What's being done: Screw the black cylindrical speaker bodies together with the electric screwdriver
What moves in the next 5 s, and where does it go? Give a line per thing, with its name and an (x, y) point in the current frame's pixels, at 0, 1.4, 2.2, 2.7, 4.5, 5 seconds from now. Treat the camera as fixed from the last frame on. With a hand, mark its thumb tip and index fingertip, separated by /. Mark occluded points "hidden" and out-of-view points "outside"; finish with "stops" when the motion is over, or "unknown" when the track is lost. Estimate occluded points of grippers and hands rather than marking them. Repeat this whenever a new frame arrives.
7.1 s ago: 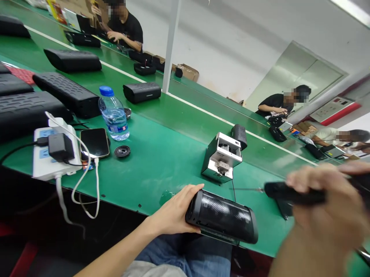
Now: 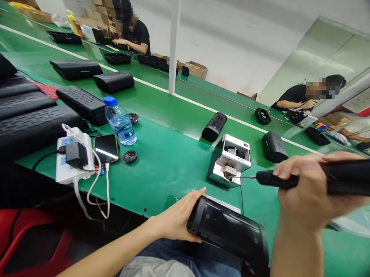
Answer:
black electric screwdriver: (321, 177) hidden (238, 171) (308, 178) hidden hidden
black cylindrical speaker body: (228, 232) (226, 223) (226, 224) (226, 225) hidden hidden

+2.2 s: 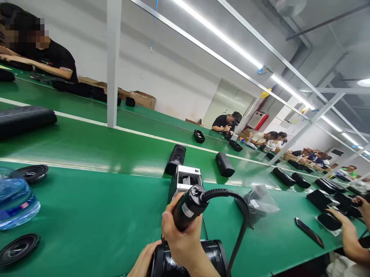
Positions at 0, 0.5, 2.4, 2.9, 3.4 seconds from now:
black electric screwdriver: (187, 210) (224, 202) hidden hidden (221, 189)
right hand: (163, 211)/(167, 220) (214, 194)/(222, 181) unknown

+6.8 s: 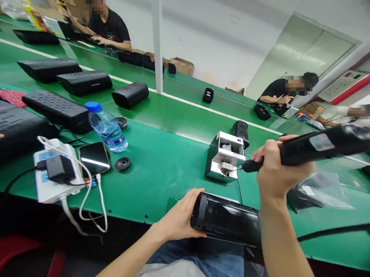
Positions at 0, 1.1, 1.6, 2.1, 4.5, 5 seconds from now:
black electric screwdriver: (301, 149) hidden (336, 202) (339, 205) hidden hidden
black cylindrical speaker body: (228, 221) (228, 218) hidden hidden (230, 224) (244, 229)

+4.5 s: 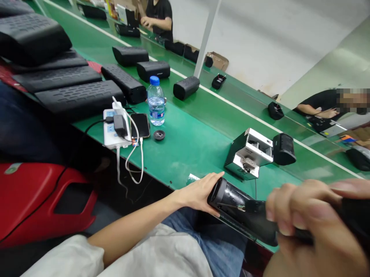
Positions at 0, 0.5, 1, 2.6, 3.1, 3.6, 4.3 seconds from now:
black electric screwdriver: hidden hidden (298, 188) hidden (339, 248) (349, 256) (346, 143)
black cylindrical speaker body: (244, 213) (262, 218) (240, 211) (243, 212) (236, 205) (236, 208) (242, 211)
left hand: (219, 224)/(225, 172) (235, 206)/(245, 169) (216, 207)/(231, 175) (217, 219)/(228, 176) (215, 210)/(226, 175) (214, 212)/(226, 177) (213, 218)/(227, 176)

